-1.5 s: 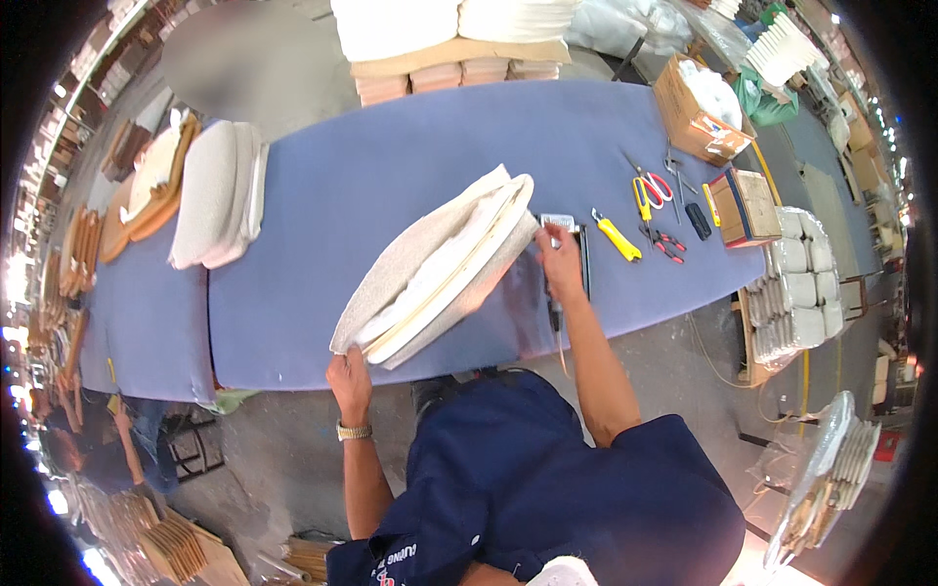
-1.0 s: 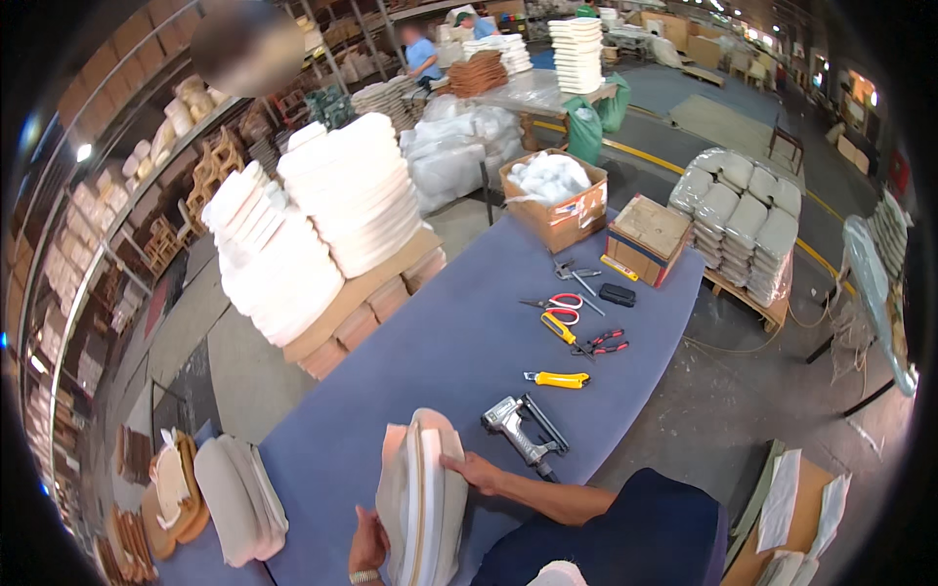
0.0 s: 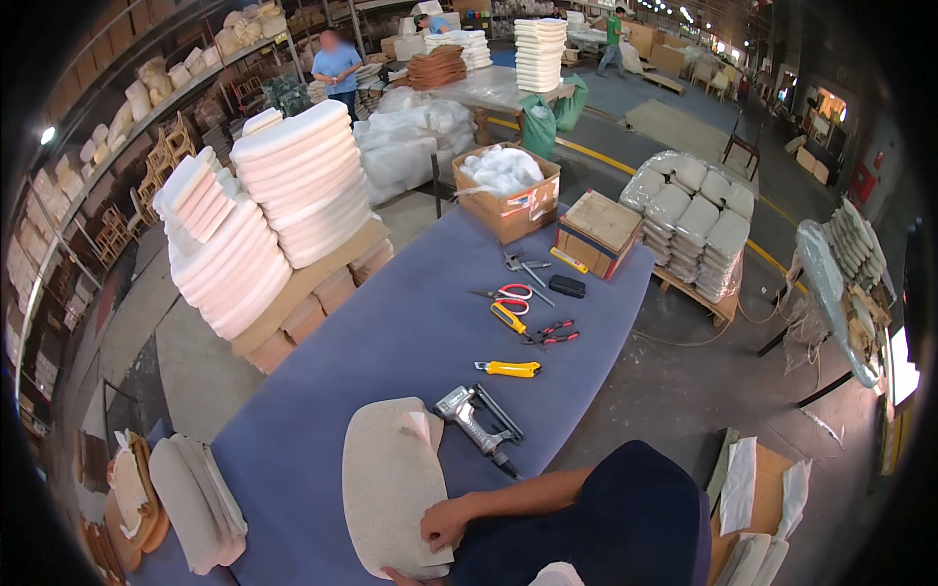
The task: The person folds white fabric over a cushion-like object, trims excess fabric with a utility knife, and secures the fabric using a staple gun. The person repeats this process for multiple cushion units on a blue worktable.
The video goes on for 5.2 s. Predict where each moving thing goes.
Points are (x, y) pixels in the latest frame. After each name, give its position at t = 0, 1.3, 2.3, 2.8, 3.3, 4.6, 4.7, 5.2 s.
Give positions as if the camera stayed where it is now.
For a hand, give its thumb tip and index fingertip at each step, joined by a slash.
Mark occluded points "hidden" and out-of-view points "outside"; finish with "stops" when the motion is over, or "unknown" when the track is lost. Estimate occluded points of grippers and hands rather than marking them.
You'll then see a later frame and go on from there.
white fabric-covered cushion panel: (393, 491) (391, 492) (364, 500) (359, 502) (355, 497) (354, 480) (353, 481) (370, 475)
silver pneumatic staple gun: (478, 419) (478, 419) (478, 419) (478, 419) (478, 419) (478, 419) (470, 418) (459, 432)
left hand: (372, 553)/(384, 542) (387, 556)/(404, 537) (424, 547)/(384, 552) (414, 550)/(377, 546) (407, 555)/(380, 551) (391, 561)/(367, 559) (392, 559)/(366, 560) (395, 553)/(371, 552)
right hand: (435, 550)/(443, 542) (438, 529)/(459, 539) (383, 539)/(404, 539) (383, 536)/(403, 539) (388, 542)/(396, 540) (428, 444)/(427, 434) (459, 421)/(461, 402) (458, 442)/(456, 417)

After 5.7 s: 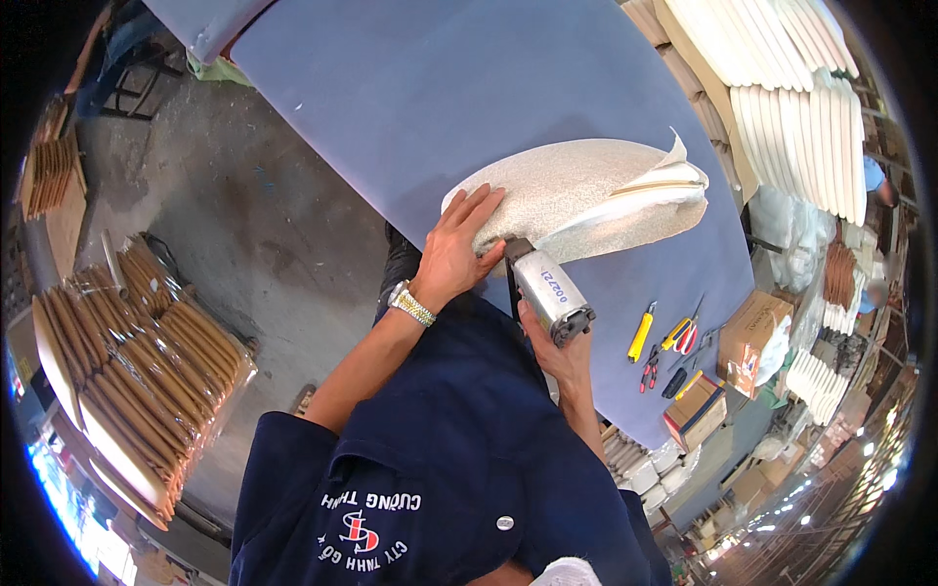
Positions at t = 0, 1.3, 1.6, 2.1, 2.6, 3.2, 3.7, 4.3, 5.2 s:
white fabric-covered cushion panel: (580, 199) (582, 198) (584, 197) (582, 205) (567, 202) (499, 260) (551, 243) (554, 238) (536, 253)
silver pneumatic staple gun: (548, 293) (524, 293) (544, 303) (609, 312) stops
left hand: (502, 244)/(500, 190) (484, 254)/(504, 189) (486, 251)/(497, 189) (473, 261)/(498, 207) (462, 260)/(493, 217) (321, 316)/(348, 255) (517, 293)/(578, 251) (519, 271)/(586, 264) (568, 277)/(583, 228)
right hand: (520, 308)/(530, 291) (506, 299)/(517, 275) (526, 317)/(540, 291) (646, 260)/(664, 261) (660, 209)/(656, 217) (567, 303)/(565, 306) (575, 283)/(568, 293) (571, 287)/(563, 298) (572, 279)/(563, 276)

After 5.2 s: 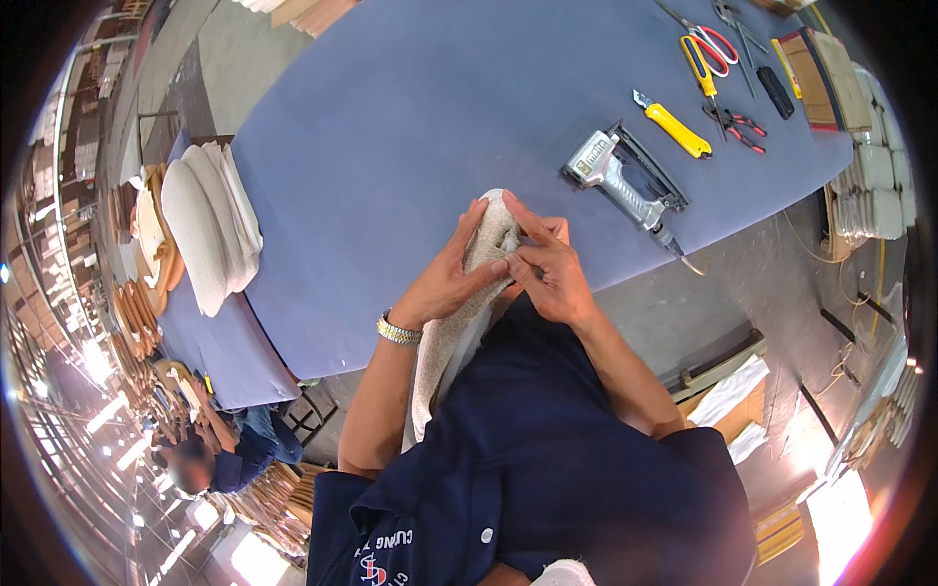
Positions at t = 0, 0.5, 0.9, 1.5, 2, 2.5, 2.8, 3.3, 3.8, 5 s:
white fabric-covered cushion panel: (460, 300) (467, 301) (466, 284) (453, 294) (455, 291) (457, 280) (458, 281) (459, 289) (462, 294) (469, 305)
silver pneumatic staple gun: (623, 176) (623, 176) (617, 170) (593, 274) (557, 295) (560, 289) (564, 286) (560, 286) (560, 300) (550, 300)
left hand: (506, 266)/(481, 203) (510, 268)/(486, 209) (511, 264)/(495, 208) (510, 267)/(494, 211) (511, 272)/(497, 210) (519, 277)/(498, 210) (521, 272)/(495, 204) (515, 276)/(476, 226) (518, 284)/(480, 231) (501, 298)/(471, 228)
right hand: (508, 264)/(508, 266) (516, 266)/(514, 270) (612, 196)/(621, 164) (576, 296)/(571, 237) (576, 314)/(552, 252) (548, 308)/(543, 249) (551, 304)/(542, 243) (552, 301)/(549, 251) (567, 320)/(548, 258) (542, 307)/(530, 259)

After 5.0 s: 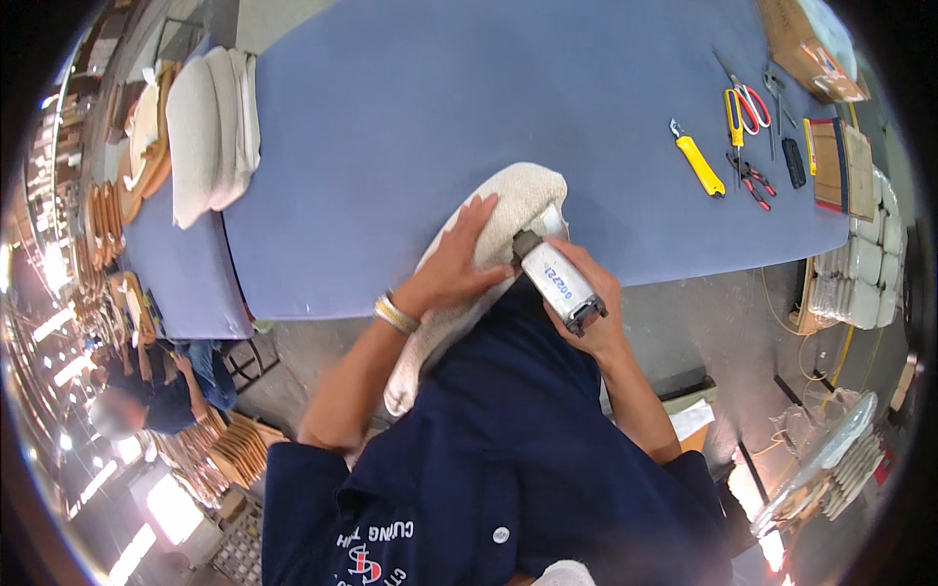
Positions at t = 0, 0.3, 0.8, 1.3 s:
white fabric-covered cushion panel: (469, 271) (470, 259) (470, 253) (479, 250)
silver pneumatic staple gun: (558, 281) (563, 290) (557, 293) (548, 313)
right hand: (547, 288)/(550, 237) (547, 301)/(553, 249) (544, 303)/(545, 249) (534, 326)/(538, 263)

